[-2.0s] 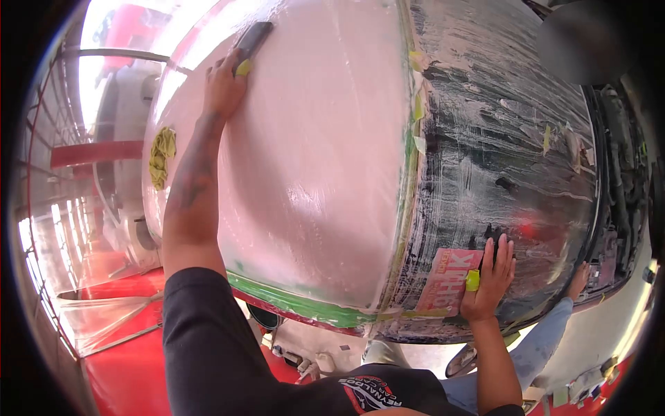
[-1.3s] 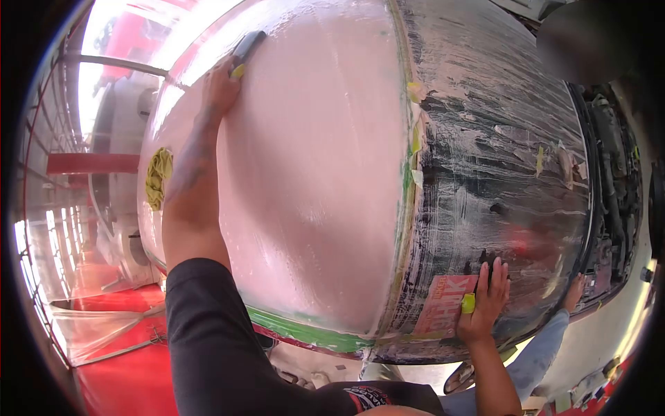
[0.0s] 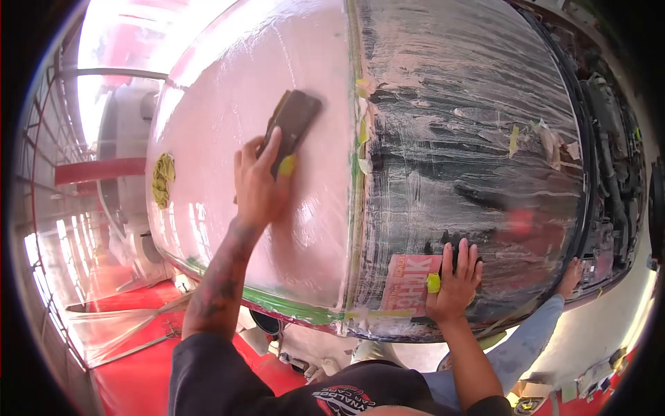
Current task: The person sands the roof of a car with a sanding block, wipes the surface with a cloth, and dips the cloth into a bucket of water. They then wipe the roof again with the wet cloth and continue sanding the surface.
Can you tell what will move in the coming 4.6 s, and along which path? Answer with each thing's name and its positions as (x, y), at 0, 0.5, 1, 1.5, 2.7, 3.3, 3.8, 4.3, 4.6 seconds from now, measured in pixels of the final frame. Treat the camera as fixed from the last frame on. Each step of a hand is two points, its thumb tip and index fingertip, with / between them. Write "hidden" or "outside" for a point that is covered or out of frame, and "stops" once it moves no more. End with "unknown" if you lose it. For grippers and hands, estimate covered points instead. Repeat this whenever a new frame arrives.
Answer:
long black sanding block: (279, 140) (299, 85) (303, 55) (241, 119) (246, 227) (247, 246) (252, 233) (225, 143) (221, 123)
left hand: (286, 155)/(277, 125) (314, 95)/(303, 72) (314, 65)/(305, 45) (254, 131)/(247, 108) (246, 236)/(241, 212) (243, 254)/(242, 232) (247, 240)/(242, 216) (229, 157)/(227, 132) (222, 142)/(219, 120)

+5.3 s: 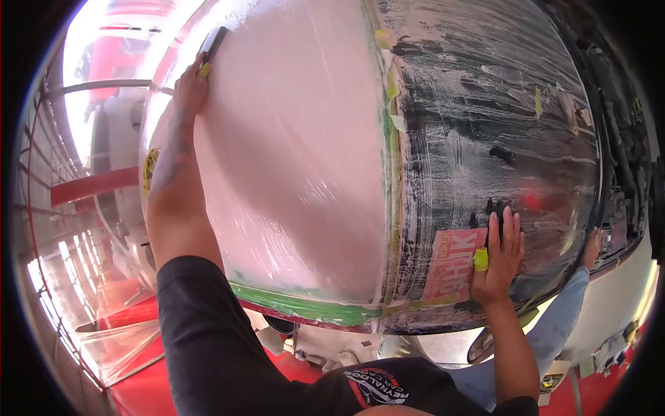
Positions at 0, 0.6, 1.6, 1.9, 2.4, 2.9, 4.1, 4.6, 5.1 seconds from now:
long black sanding block: (204, 56) (217, 51) (222, 143) (247, 233) (202, 181) (191, 143) (277, 107) (307, 14) outside
left hand: (205, 72)/(206, 57) (222, 69)/(221, 51) (228, 166)/(220, 139) (247, 242)/(239, 217) (211, 196)/(200, 171) (204, 153)/(193, 133) (289, 119)/(277, 86) (322, 24)/(307, 5) outside

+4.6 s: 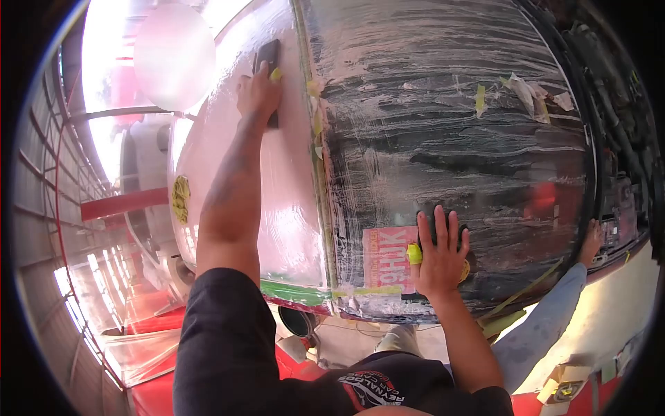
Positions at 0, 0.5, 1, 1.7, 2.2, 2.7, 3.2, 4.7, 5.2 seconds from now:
long black sanding block: (266, 75) (279, 46) (254, 74) (229, 153) (210, 148) (218, 111) (236, 93) (277, 338) (291, 359)
left hand: (276, 81)/(266, 67) (291, 49)/(281, 41) (267, 71)/(254, 64) (237, 166)/(226, 147) (217, 161)/(209, 143) (223, 116)/(217, 103) (240, 104)/(237, 83) (273, 340)/(270, 333) (288, 358)/(287, 352)
right hand: (414, 251)/(423, 216) (414, 248)/(421, 213) (412, 248)/(421, 215) (414, 247)/(423, 215) (416, 248)/(425, 214) (413, 249)/(425, 215) (414, 249)/(425, 215) (270, 292)/(261, 270) (270, 293)/(263, 270)

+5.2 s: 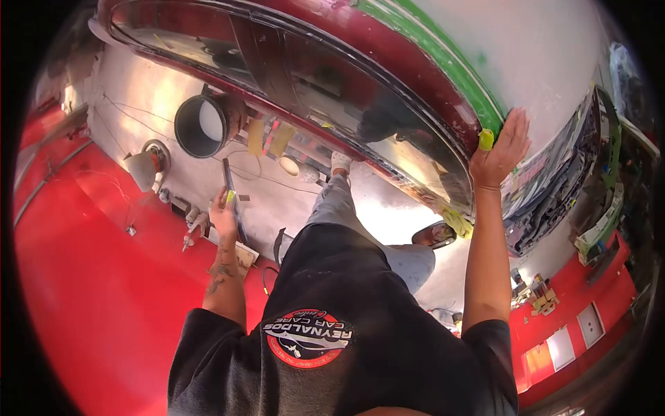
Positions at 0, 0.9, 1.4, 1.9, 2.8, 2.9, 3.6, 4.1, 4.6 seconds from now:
long black sanding block: (233, 200) (233, 169) (243, 175) (224, 228) (162, 224) (157, 225) (167, 209) (219, 142) (233, 130)
yellow-green cloth: hidden hidden hidden hidden hidden hidden (113, 28) (183, 132) (222, 120)
left hand: (230, 197)/(224, 186) (237, 168)/(228, 157) (247, 174)/(235, 163) (218, 225)/(218, 219) (162, 223)/(160, 217) (157, 224)/(154, 218) (163, 210)/(162, 202) (207, 137)/(211, 135) (223, 120)/(225, 123)

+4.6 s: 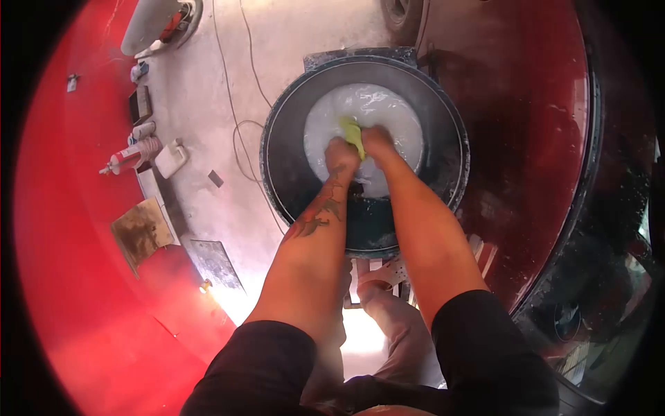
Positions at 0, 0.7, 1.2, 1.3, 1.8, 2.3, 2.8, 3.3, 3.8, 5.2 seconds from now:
long black sanding block: (350, 177) (215, 310) hidden hidden hidden hidden hidden hidden hidden hidden
yellow-green cloth: (351, 135) hidden hidden hidden outside hidden (597, 382) (605, 373) hidden outside
left hand: (355, 143)/(346, 143) (203, 350)/(218, 298) unknown

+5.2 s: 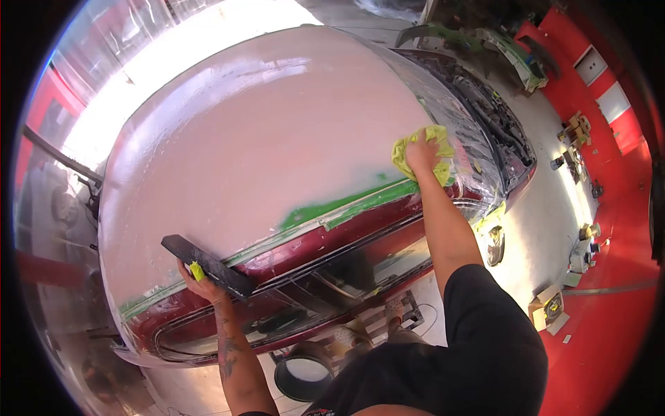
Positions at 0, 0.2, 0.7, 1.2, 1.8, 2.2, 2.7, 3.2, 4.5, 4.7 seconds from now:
long black sanding block: (208, 265) (209, 265) (203, 268) (199, 178) (204, 182) stops
yellow-green cloth: (423, 155) (363, 156) (190, 223) (201, 220) stops
left hand: (194, 267)/(181, 255) (195, 272)/(180, 256) (190, 285)/(174, 261) (205, 182)/(188, 169) (404, 135)/(387, 111) (388, 80)/(367, 65) (388, 76)/(368, 60) (413, 115)/(395, 92) (386, 136)/(362, 111) (382, 104)/(364, 83)
right hand: (406, 140)/(422, 128) (333, 156)/(342, 132) (206, 231)/(189, 217) (432, 182)/(438, 157) (440, 175)/(447, 155) (439, 174)/(439, 158) (439, 175)/(438, 160) (444, 174)/(443, 158) (441, 177)/(441, 160) (440, 175)/(439, 162)

